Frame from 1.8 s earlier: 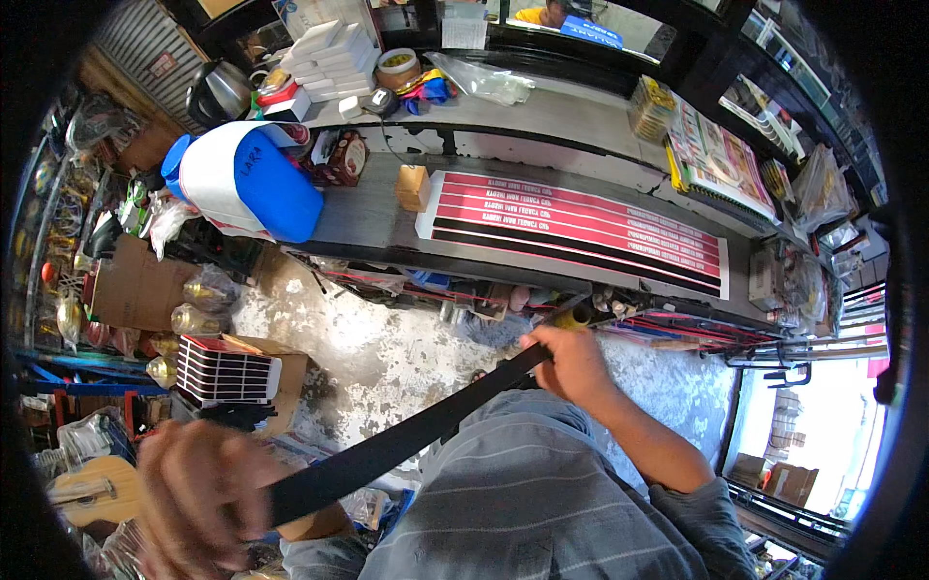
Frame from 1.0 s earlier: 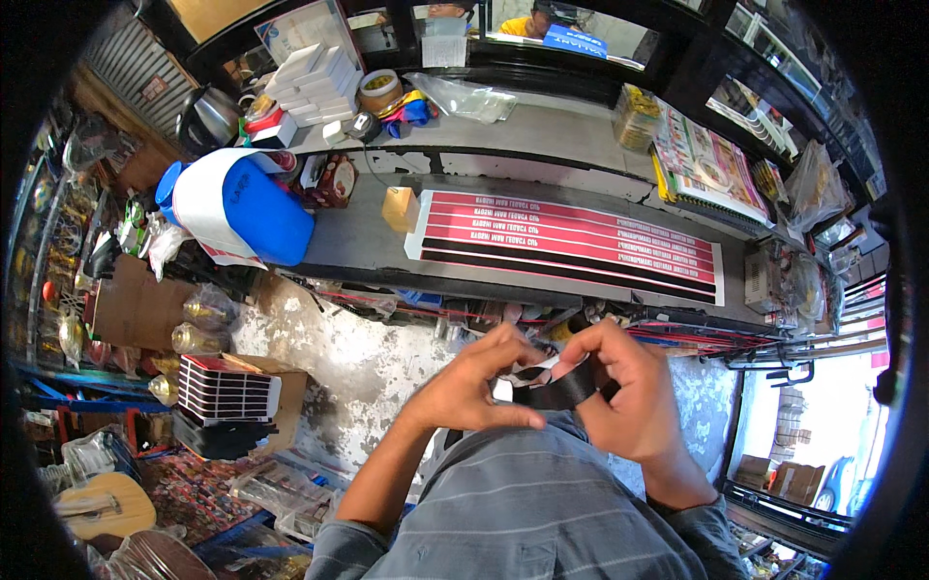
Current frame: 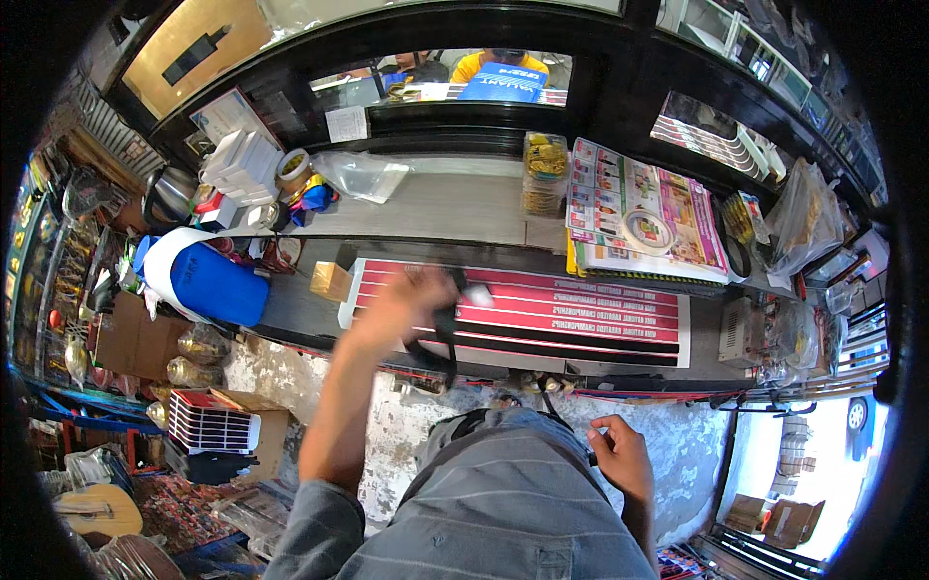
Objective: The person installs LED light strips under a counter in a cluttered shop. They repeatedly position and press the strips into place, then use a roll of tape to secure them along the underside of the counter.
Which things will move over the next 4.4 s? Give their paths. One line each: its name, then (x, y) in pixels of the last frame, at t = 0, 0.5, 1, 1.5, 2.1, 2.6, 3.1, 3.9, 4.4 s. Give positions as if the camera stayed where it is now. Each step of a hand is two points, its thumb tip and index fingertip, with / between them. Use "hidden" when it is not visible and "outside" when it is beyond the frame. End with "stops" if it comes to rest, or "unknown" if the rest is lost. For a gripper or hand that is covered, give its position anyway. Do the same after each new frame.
black ribbon with white backing: (443, 325) (425, 187) (427, 188) (422, 194) stops
black ribbon with white backing: (579, 447) (609, 460) (602, 447) (564, 398) (534, 398) (500, 386) (492, 353) (512, 331) (510, 326)
left hand: (445, 290)/(445, 290) (419, 193)/(407, 189) (420, 171)/(387, 160) (553, 399)/(549, 400) (530, 392)/(527, 400) (475, 371)/(470, 373) (369, 317)/(370, 324) (353, 301)/(349, 303) (353, 302)/(349, 303)
right hand: (590, 434)/(596, 427) (617, 445)/(620, 440) (613, 428)/(609, 420) (576, 369)/(575, 361) (537, 392)/(537, 392) (532, 399)/(532, 393) (625, 389)/(629, 382) (691, 342)/(697, 337) (693, 335)/(699, 319)

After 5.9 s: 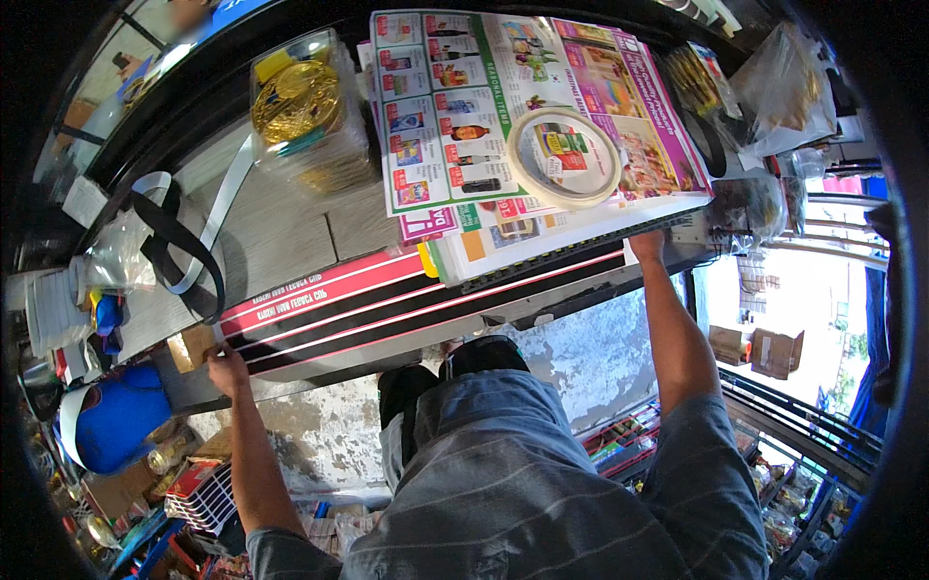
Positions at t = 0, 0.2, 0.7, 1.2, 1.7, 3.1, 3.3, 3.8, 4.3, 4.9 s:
black ribbon with white backing: (180, 242) (180, 242) (180, 242) (180, 242) (180, 242) (180, 242) (180, 242) (180, 242) (179, 240) outside
black ribbon with white backing: (433, 291) (418, 285) (410, 285) (410, 285) (413, 287) (426, 284) (429, 279) (409, 288) stops
left hand: (224, 344)/(219, 348) (241, 358)/(232, 355) (243, 348)/(235, 343) (245, 347)/(235, 341) (248, 341)/(235, 343) (243, 346)/(230, 347) (241, 343)/(229, 343) (245, 349)/(235, 341) (220, 312)/(196, 295) unknown
right hand: (626, 218)/(632, 210) (621, 231)/(628, 217) (624, 218)/(633, 199) (621, 215)/(633, 196) (626, 214)/(633, 206) (617, 227)/(623, 228) (617, 223)/(624, 225) (648, 234)/(649, 233) (570, 323)/(569, 319) (495, 461)/(482, 409)

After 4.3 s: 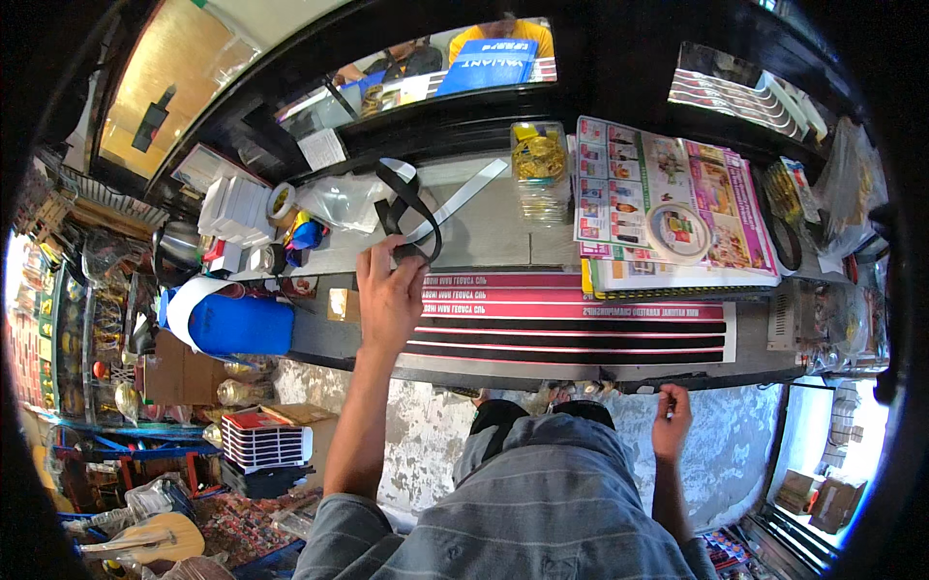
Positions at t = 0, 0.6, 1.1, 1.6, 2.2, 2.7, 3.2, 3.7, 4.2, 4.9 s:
black ribbon with white backing: (411, 210) (422, 491) (467, 499) (509, 427) (532, 426) (518, 404) (519, 394) (543, 335) (548, 319) (550, 321)
right hand: (664, 395)/(665, 391) (587, 428)/(591, 387) (489, 531)/(441, 479) (571, 444)/(579, 440) (561, 451)/(545, 428) (562, 437)/(547, 418) (594, 432)/(592, 420) (715, 350)/(717, 345) (732, 324)/(736, 310) (731, 313)/(737, 299)

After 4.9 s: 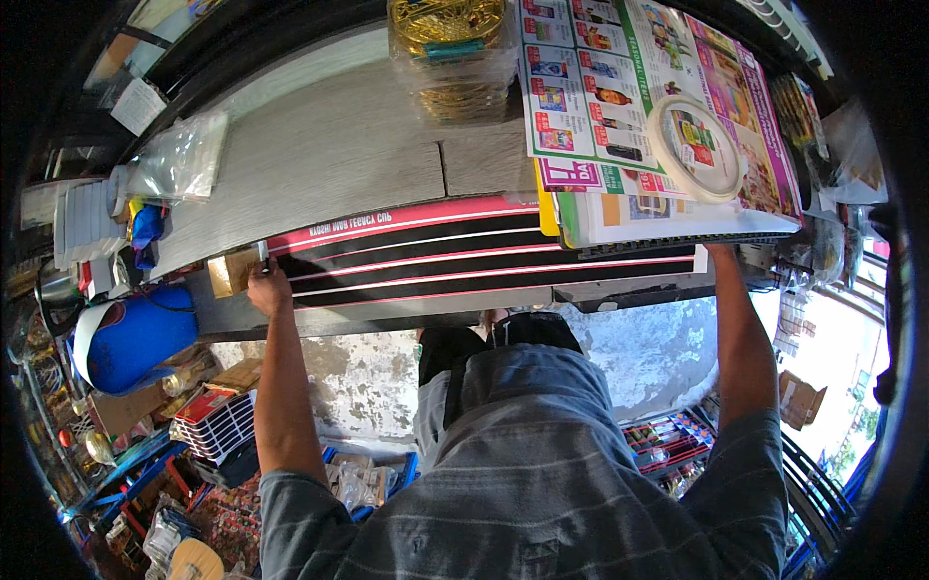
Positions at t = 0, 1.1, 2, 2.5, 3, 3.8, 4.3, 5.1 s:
black ribbon with white backing: (479, 228) (471, 228) (480, 225) (469, 229) (253, 330) stops
left hand: (273, 256)/(263, 262) (284, 256)/(272, 255) (291, 253)/(273, 252) (288, 254)/(269, 253) (315, 324)/(286, 315) (404, 454)/(399, 450) (393, 476)/(394, 473) (359, 464)/(366, 462)
right hand: (692, 210)/(699, 195) (709, 207)/(714, 193) (701, 203)/(704, 190) (693, 214)/(704, 204) (705, 313)/(725, 310) (531, 320)/(531, 317) (486, 366)/(491, 361) (349, 338)/(358, 337)

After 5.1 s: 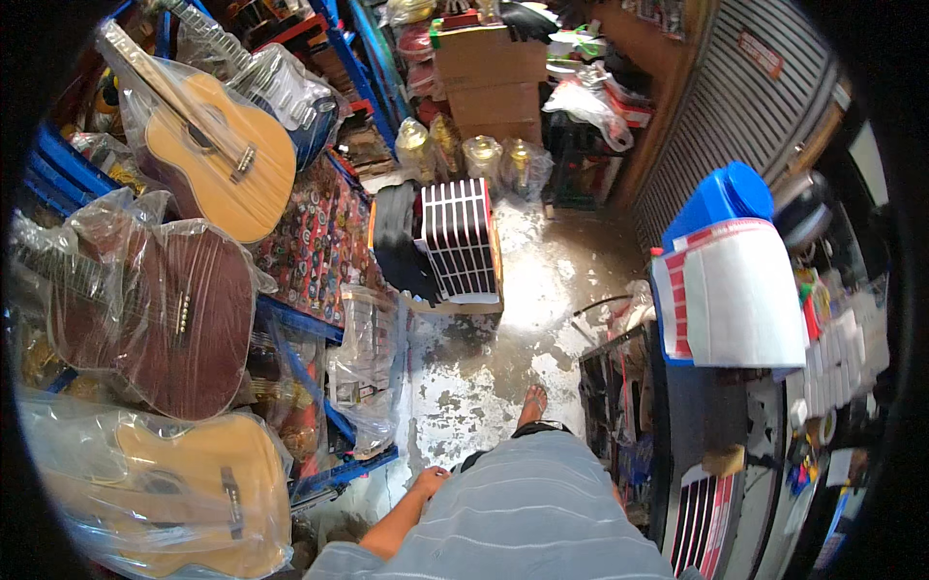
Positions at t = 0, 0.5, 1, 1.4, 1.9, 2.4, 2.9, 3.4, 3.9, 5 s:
black ribbon with white backing: hidden hidden hidden hidden (401, 231) (387, 190) (399, 192) (394, 183) (394, 130) (434, 162)
black ribbon with white backing: hidden hidden hidden hidden hidden hidden hidden (389, 223) (380, 197) (420, 165)
left hand: (452, 473)/(446, 471) (426, 341)/(421, 339) (394, 251)/(378, 244) (391, 248)/(379, 246) (382, 246)/(375, 245) (363, 189)/(365, 184) (389, 202)/(394, 198) (397, 249)/(387, 242) (377, 205)/(375, 209) (360, 44)/(370, 31)
right hand: (596, 475)/(593, 479) (596, 394)/(597, 394) (558, 421)/(560, 424) (555, 395)/(556, 399) (552, 375)/(554, 378) (498, 279)/(505, 276) (393, 215)/(405, 209) (400, 166)/(402, 169) (383, 106)/(385, 108) (463, 276)/(470, 240)

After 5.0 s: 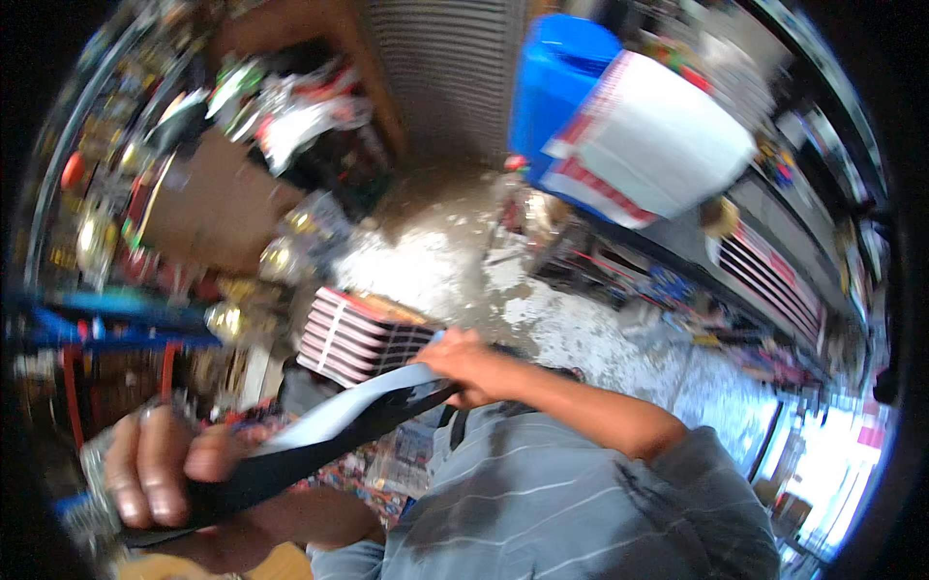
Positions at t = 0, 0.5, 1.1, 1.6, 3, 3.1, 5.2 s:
black ribbon with white backing: (341, 418) (595, 398) (750, 413) (764, 348) (771, 290) (764, 289) (743, 197)
black ribbon with white backing: (341, 439) (631, 408) (753, 422) (772, 348) (791, 291) (785, 290) (773, 310)
left hand: (165, 543)/(132, 503) (467, 353)/(466, 303) (749, 428)/(742, 416) (770, 355)/(761, 347) (799, 283)/(784, 288) (797, 265)/(783, 272) (771, 311)/(765, 307)
right hand: (453, 401)/(417, 373) (683, 391)/(678, 385) (762, 425)/(764, 419) (777, 360)/(773, 359) (796, 313)/(785, 322) (790, 312)/(782, 319) (778, 321)/(781, 298)

